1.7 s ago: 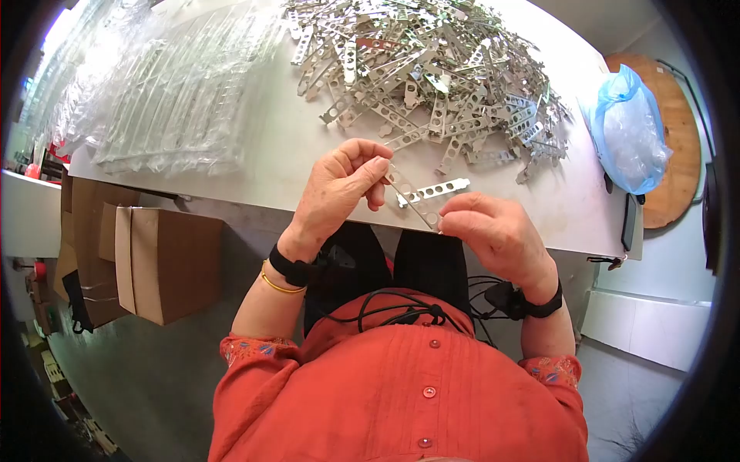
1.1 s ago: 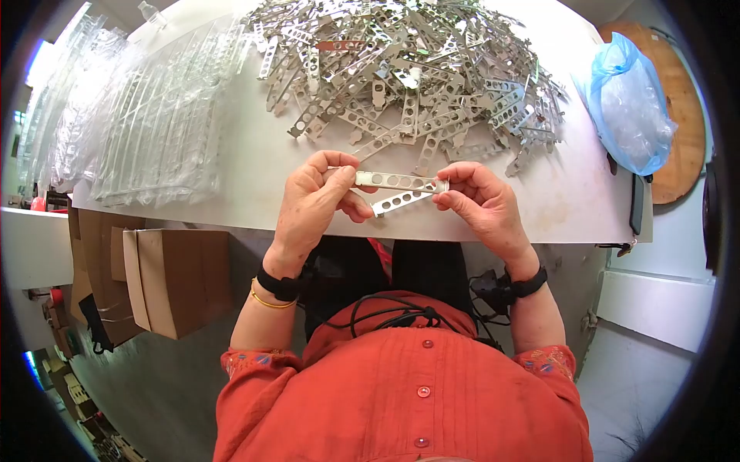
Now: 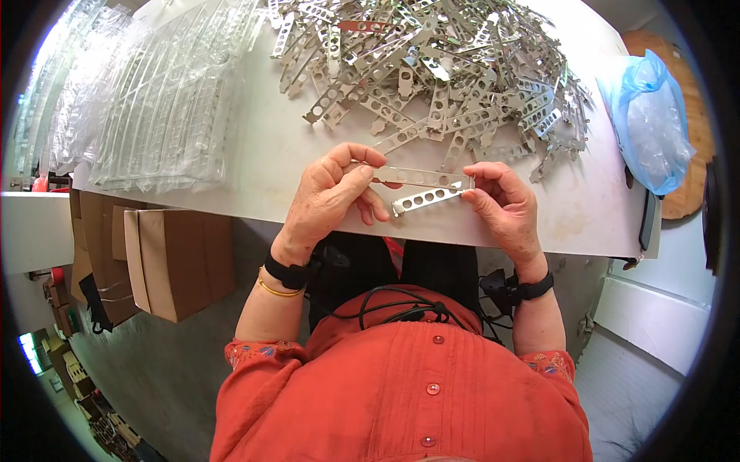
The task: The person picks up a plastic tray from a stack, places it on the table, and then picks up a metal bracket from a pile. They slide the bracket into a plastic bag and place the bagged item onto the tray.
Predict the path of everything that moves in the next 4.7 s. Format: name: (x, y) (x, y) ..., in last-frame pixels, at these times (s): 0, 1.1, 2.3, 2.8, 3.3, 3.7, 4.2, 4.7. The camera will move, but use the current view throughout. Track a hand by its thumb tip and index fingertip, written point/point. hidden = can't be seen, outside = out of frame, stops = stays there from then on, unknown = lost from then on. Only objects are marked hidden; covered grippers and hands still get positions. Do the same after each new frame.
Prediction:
perforated metal bracket: (421, 178) (426, 181) (422, 176) (423, 178) (423, 178) (425, 180) (422, 182) (427, 196)
left hand: (367, 166)/(380, 162) (375, 164)/(379, 178) (362, 165)/(381, 168) unknown
right hand: (467, 194)/(468, 171) (474, 201)/(470, 193) (471, 193)/(468, 176) (470, 193)/(468, 175) (470, 194)/(467, 176) (470, 197)/(468, 177) (468, 205)/(468, 184) (465, 218)/(466, 206)

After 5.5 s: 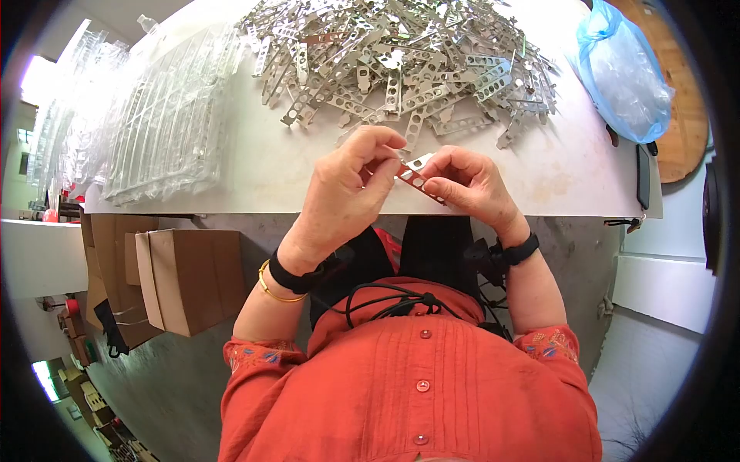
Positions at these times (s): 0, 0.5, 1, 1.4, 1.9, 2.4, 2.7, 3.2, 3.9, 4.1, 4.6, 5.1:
perforated metal bracket: (419, 181) (448, 144) (448, 144) (444, 156) (446, 161) (436, 170) (423, 156) (410, 154) (402, 158) (397, 160) stops
perforated metal bracket: (416, 164) (416, 164) (414, 165) (411, 167) (412, 159) (400, 158) (394, 157) (383, 153) (389, 162) stops
left hand: (393, 162)/(394, 144) (383, 161)/(377, 157) (396, 175)/(389, 168) (400, 178)/(388, 168) (397, 176)/(387, 173) (390, 169)/(380, 174) (386, 169)/(384, 158) (373, 148)/(386, 150) (377, 149)/(384, 156) stops
right hand: (430, 186)/(426, 174) (450, 153)/(449, 146) (452, 148)/(452, 143) (451, 148)/(454, 148) (451, 149)/(456, 147) (440, 155)/(448, 151) (426, 157)/(431, 155) (413, 154)/(415, 150) (404, 158)/(408, 157) (399, 159)/(405, 159) stops

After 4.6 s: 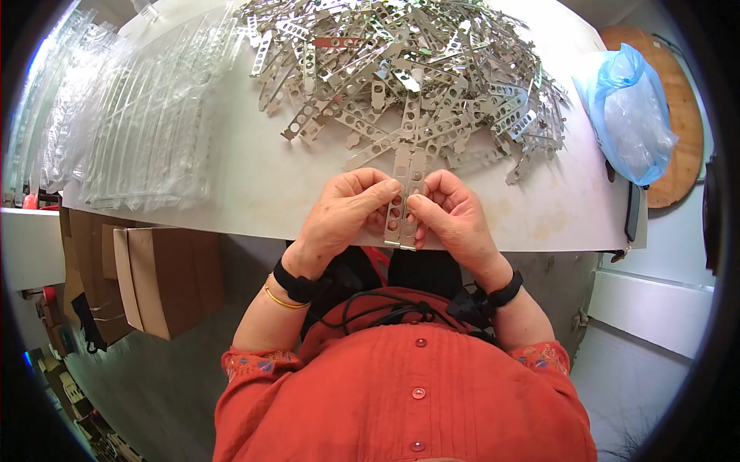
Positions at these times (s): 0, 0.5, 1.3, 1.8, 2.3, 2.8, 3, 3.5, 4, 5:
left hand: (391, 183)/(397, 192) (392, 181)/(399, 192) (392, 183)/(397, 194) (374, 174)/(387, 181) (394, 192)/(401, 199) (395, 196)/(400, 202) (397, 196)/(401, 190) (392, 186)/(395, 191) (387, 178)/(390, 188) (387, 179)/(391, 190)
right hand: (415, 198)/(421, 199) (415, 200)/(421, 201) (415, 200)/(419, 201) (417, 197)/(420, 198) (408, 206)/(402, 206) (407, 212)/(410, 214) (410, 210)/(412, 211) (426, 203)/(426, 205) (416, 209)/(419, 212) (414, 207)/(415, 212)

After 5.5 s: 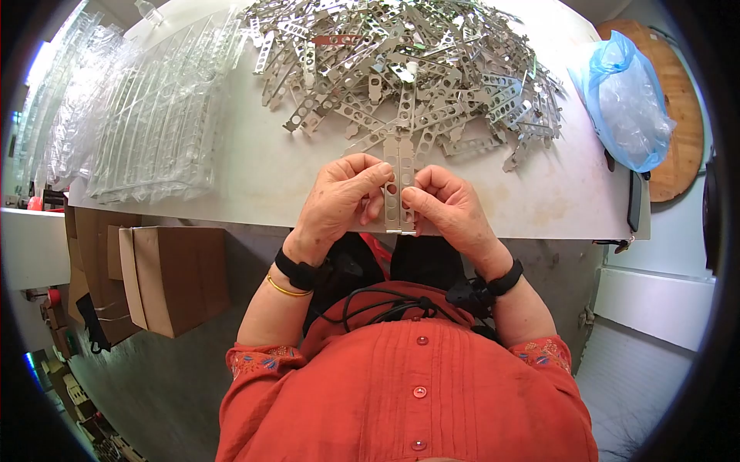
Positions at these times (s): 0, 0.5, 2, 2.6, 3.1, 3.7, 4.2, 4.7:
perforated metal bracket: (407, 186) (407, 187) (400, 189) (392, 192) (399, 205) (415, 189) (415, 189) (407, 195)
perforated metal bracket: (391, 184) hidden (397, 187) (392, 191) (399, 205) (415, 189) (415, 189) (407, 195)

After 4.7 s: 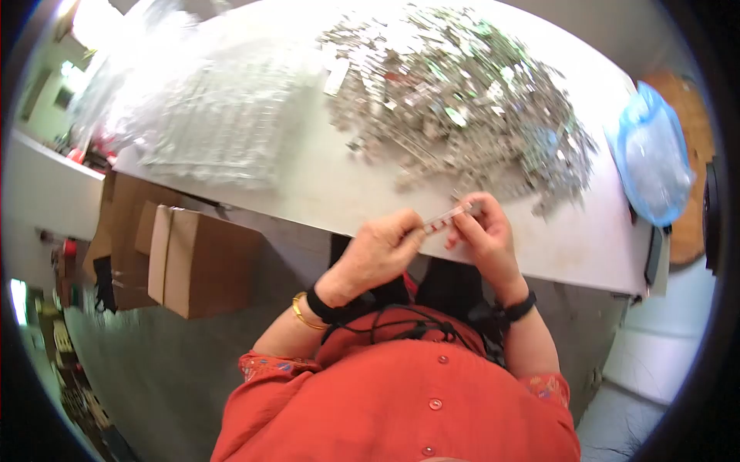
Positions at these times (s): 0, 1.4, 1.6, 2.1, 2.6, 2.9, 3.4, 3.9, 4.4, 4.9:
perforated metal bracket: (446, 219) (469, 234) (494, 239) (487, 224) (485, 223) (482, 222) (466, 196) (457, 206) (454, 200) (466, 203)
perforated metal bracket: (446, 219) (469, 234) (494, 239) (487, 224) (485, 223) (482, 222) (466, 196) (457, 206) (454, 200) (466, 203)
small clear plastic bag: hidden hidden hidden hidden (649, 159) (655, 178) (566, 205) (501, 219) (506, 219) (508, 224)
left hand: (421, 232)/(417, 234) (444, 247)/(441, 244) (471, 248)/(466, 252) (470, 234)/(468, 242) (468, 236)/(467, 244) (466, 234)/(465, 244) (452, 210)/(465, 214) (447, 211)/(458, 216) (446, 205)/(455, 213) (453, 213)/(461, 221)
right hand: (459, 215)/(462, 208) (478, 234)/(480, 225) (505, 239)/(505, 231) (632, 193)/(637, 178) (641, 171)/(647, 157) (670, 183)/(676, 185) (605, 217)/(605, 216) (540, 230)/(535, 234) (560, 233)/(550, 229) (551, 224)/(542, 228)

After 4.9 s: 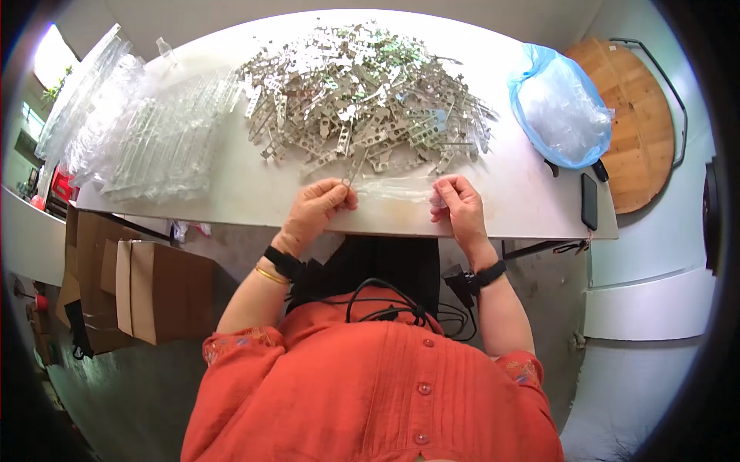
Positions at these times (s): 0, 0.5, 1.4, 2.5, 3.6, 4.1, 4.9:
perforated metal bracket: (351, 178) (334, 173) (296, 154) (306, 155) (310, 153) (327, 162) (301, 172)
perforated metal bracket: (351, 178) (334, 173) (296, 154) (306, 155) (310, 153) (327, 162) (301, 172)
small clear plastic bag: (398, 191) (408, 176) (352, 167) (352, 168) (361, 171) (372, 185) (389, 167)
left hand: (341, 188)/(351, 194) (328, 184)/(341, 192) (288, 166)/(300, 170) (299, 166)/(309, 169) (304, 164)/(313, 170) (318, 171)/(325, 174) (286, 178)/(293, 186)
right hand: (439, 182)/(433, 188) (460, 175)/(453, 183) (392, 145)/(390, 159) (394, 161)/(391, 166) (407, 167)/(406, 171) (416, 167)/(410, 175) (444, 144)/(434, 154)

